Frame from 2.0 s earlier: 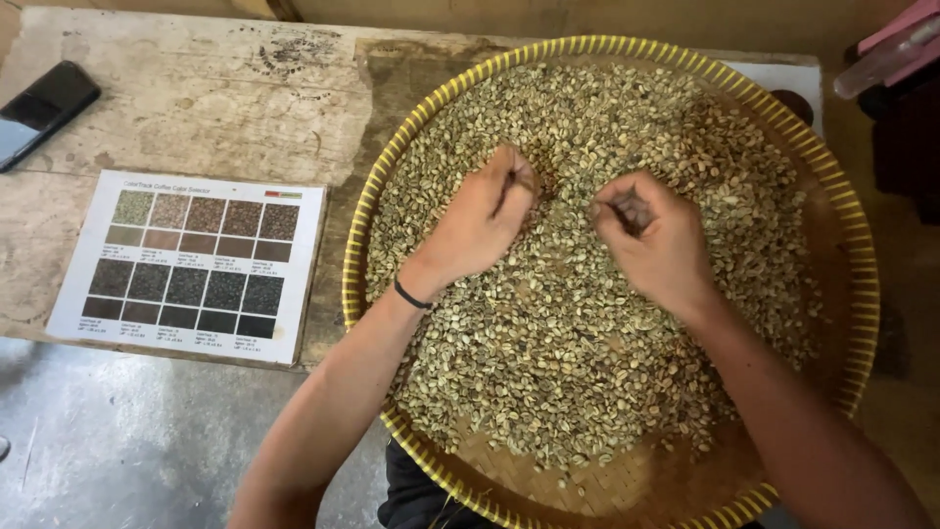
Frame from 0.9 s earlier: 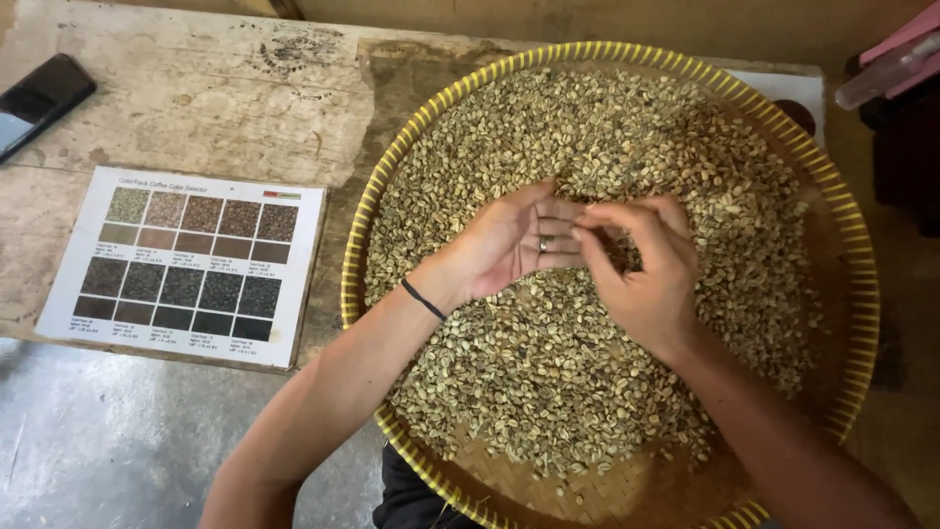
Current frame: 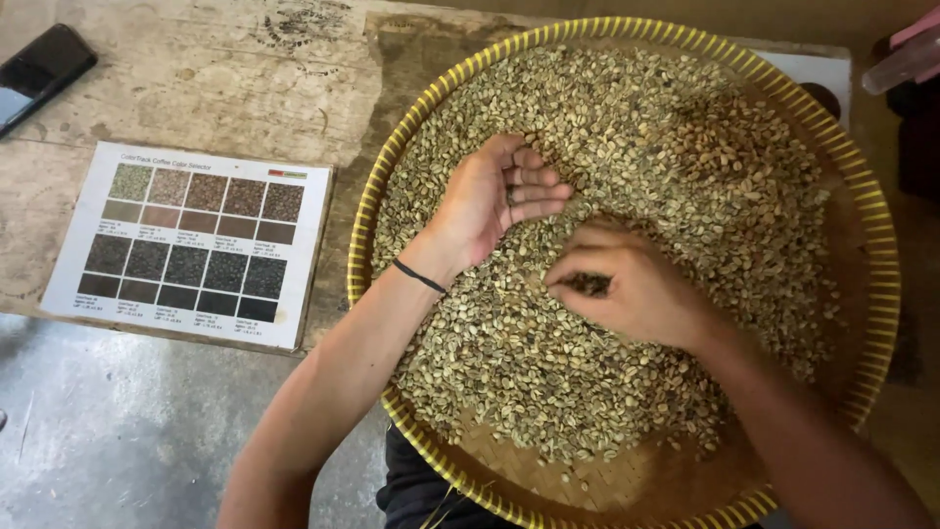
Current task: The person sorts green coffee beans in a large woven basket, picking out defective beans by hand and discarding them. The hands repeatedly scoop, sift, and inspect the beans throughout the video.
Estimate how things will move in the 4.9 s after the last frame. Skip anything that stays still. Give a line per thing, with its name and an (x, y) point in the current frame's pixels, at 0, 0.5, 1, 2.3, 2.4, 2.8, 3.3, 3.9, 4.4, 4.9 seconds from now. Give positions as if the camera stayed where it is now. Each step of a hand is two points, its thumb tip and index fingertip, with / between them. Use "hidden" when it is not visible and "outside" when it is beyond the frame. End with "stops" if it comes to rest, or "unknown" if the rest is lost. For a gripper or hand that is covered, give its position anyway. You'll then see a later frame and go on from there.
left hand: (517, 137)/(539, 161) (515, 140)/(547, 163) (548, 152)/(596, 195) (519, 143)/(514, 207) (522, 144)/(514, 205) (523, 146)/(518, 207) (525, 141)/(523, 202) (541, 157)/(555, 198) (527, 143)/(536, 192) (500, 121)/(505, 180)
right hand: (558, 291)/(548, 285) (534, 307)/(529, 301) (586, 230)/(587, 222) (500, 309)/(493, 307) (500, 311)/(492, 306) (526, 292)/(513, 291) (526, 307)/(518, 305) (570, 236)/(565, 235) (575, 226)/(565, 217) (501, 257)/(494, 249)

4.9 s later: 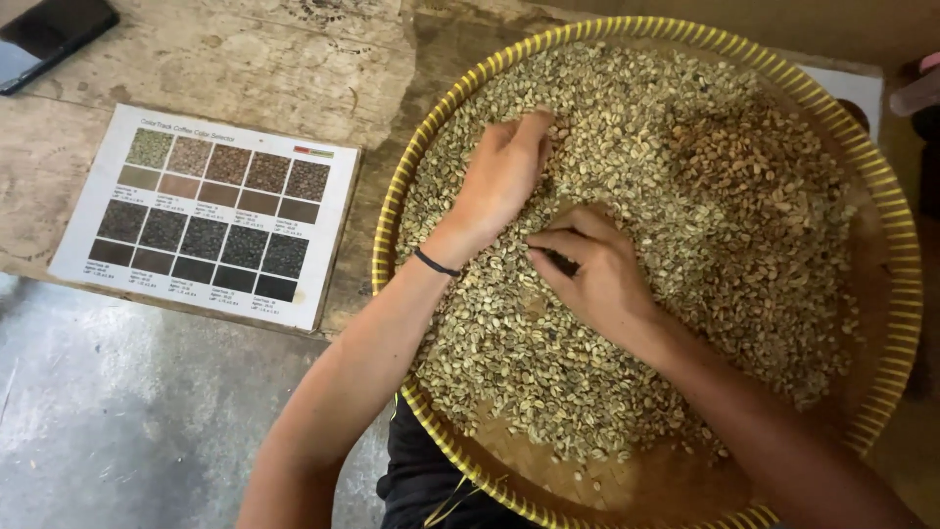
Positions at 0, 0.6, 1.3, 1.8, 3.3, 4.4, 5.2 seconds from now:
handful of dark defective coffee beans: hidden hidden hidden hidden (627, 196) (626, 190) (643, 187)
left hand: (548, 112)/(548, 172) (561, 133)/(572, 179) (599, 158)/(591, 203) (631, 144)/(623, 195) (642, 131)/(664, 169) (640, 124)/(672, 168) (647, 109)/(688, 158)
right hand: (532, 251)/(525, 242) (562, 234)/(560, 232) (721, 167)/(717, 154) (687, 167)/(693, 151) (691, 176)/(689, 177) (691, 239)/(686, 239) (712, 183)/(714, 168)

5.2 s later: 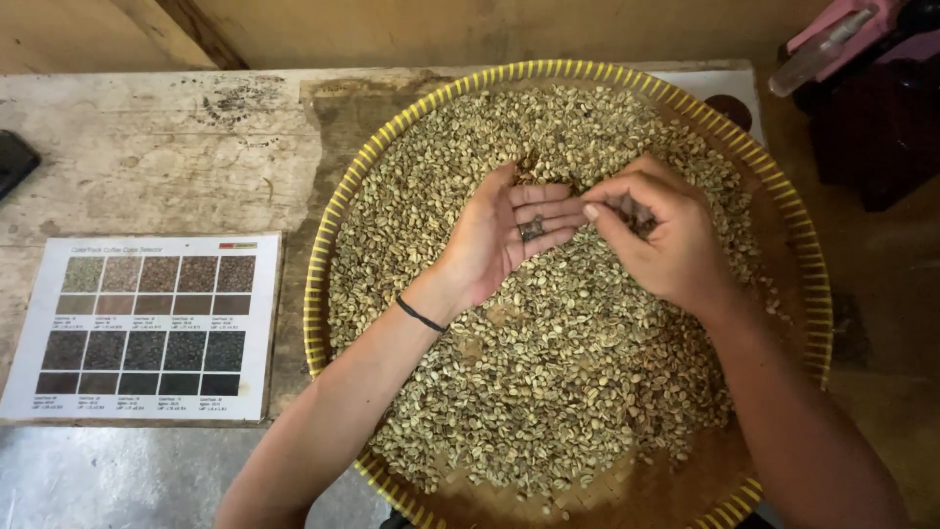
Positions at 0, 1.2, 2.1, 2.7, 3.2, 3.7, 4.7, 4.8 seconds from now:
left hand: (510, 162)/(569, 192) (487, 169)/(508, 192) (511, 171)/(576, 199) (470, 160)/(475, 188) (476, 166)/(484, 190) (493, 174)/(501, 200) (570, 214)/(573, 198) (566, 216)/(573, 201)
right hand: (592, 212)/(588, 200) (571, 246)/(573, 241) (585, 207)/(570, 205) (600, 178)/(590, 173) (590, 190)/(587, 185) (608, 176)/(610, 173) (584, 209)/(582, 197) (580, 210)/(581, 197)

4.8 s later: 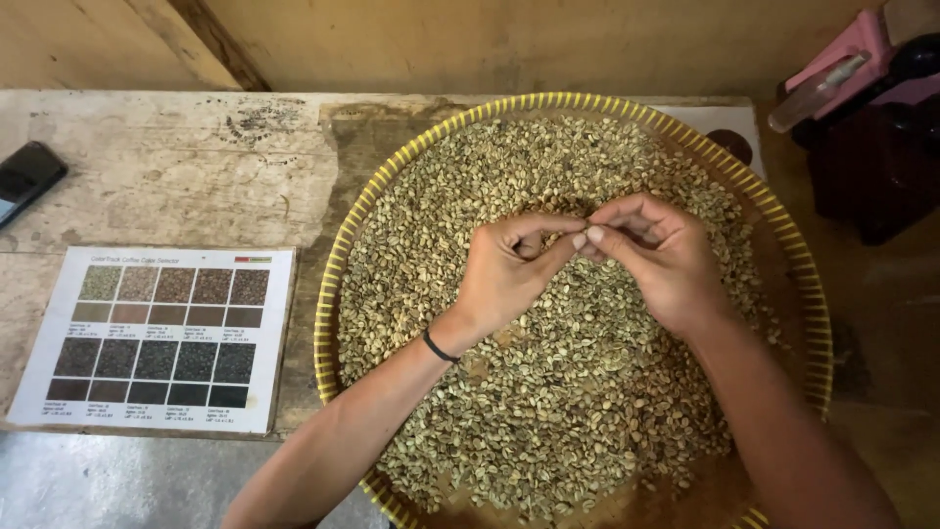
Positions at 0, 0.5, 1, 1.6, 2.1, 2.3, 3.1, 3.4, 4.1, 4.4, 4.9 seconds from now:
single green coffee bean: (587, 225) (588, 232) (590, 229) (590, 228) (581, 224) (575, 226) (578, 235) (577, 235) stops
left hand: (575, 243)/(583, 229) (573, 243)/(580, 232) (575, 244)/(582, 232) (575, 243)/(584, 226) (581, 236)/(589, 225) (576, 227)/(586, 221) (574, 244)/(574, 240) (574, 244)/(577, 243) stops
right hand: (588, 236)/(589, 225) (590, 241)/(593, 227) (590, 243)/(594, 231) (590, 234)/(598, 224) (587, 241)/(586, 220) (593, 234)/(582, 220) (592, 236)/(583, 236) (591, 239)/(585, 236) (583, 248)/(575, 245) stops

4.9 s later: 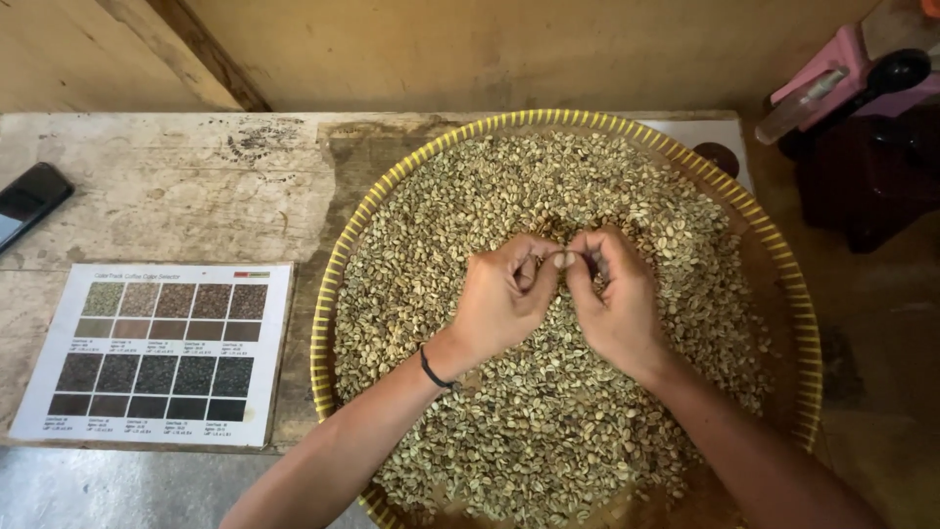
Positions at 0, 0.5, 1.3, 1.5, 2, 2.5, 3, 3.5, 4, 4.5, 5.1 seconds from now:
left hand: (558, 263)/(564, 260) (561, 260)/(569, 255) (499, 207)/(516, 229) (501, 205)/(509, 217) (500, 202)/(511, 213) (496, 216)/(502, 225) (489, 216)/(505, 221) (524, 218)/(511, 242) (757, 239)/(744, 258) outside (802, 291)/(884, 293)
right hand: (576, 260)/(568, 258) (575, 260)/(564, 261) (602, 249)/(601, 242) (600, 234)/(599, 218) (621, 215)/(617, 219) (643, 199)/(642, 202) (618, 211)/(618, 207) (594, 222)/(591, 214) (685, 239)/(683, 267) (613, 227)/(604, 226) (615, 226)/(623, 230)

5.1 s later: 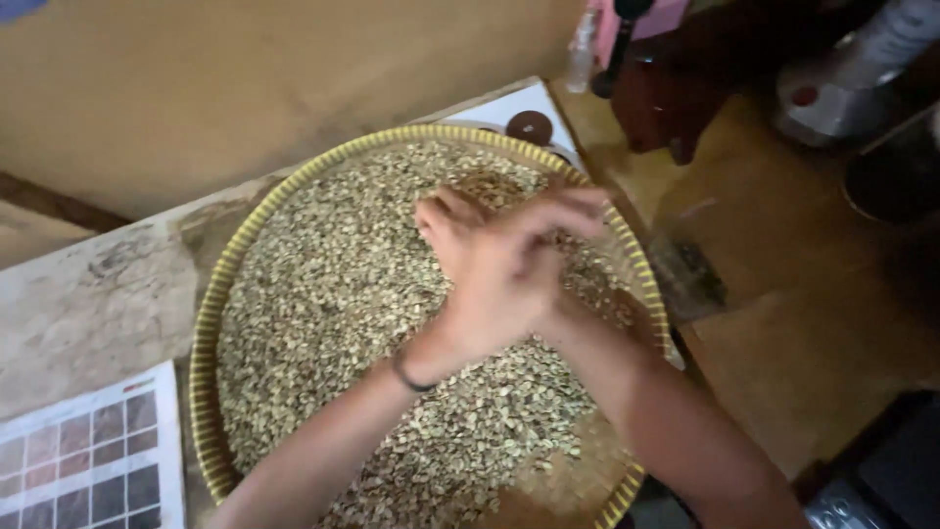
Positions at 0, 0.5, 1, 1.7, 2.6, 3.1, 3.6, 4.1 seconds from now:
left hand: (539, 242)/(587, 223) (345, 262)/(344, 227) (385, 271)/(373, 223) (378, 279)/(370, 232) (320, 258)/(318, 254) (318, 258)/(316, 240) (347, 270)/(355, 256) (356, 267)/(359, 255)
right hand: (433, 227)/(438, 229) (417, 228)/(424, 224) (633, 214)/(622, 205) (513, 223)/(499, 209) (366, 362)/(350, 347) (377, 380)/(355, 388) (408, 238)/(393, 241) (393, 235)/(393, 226)

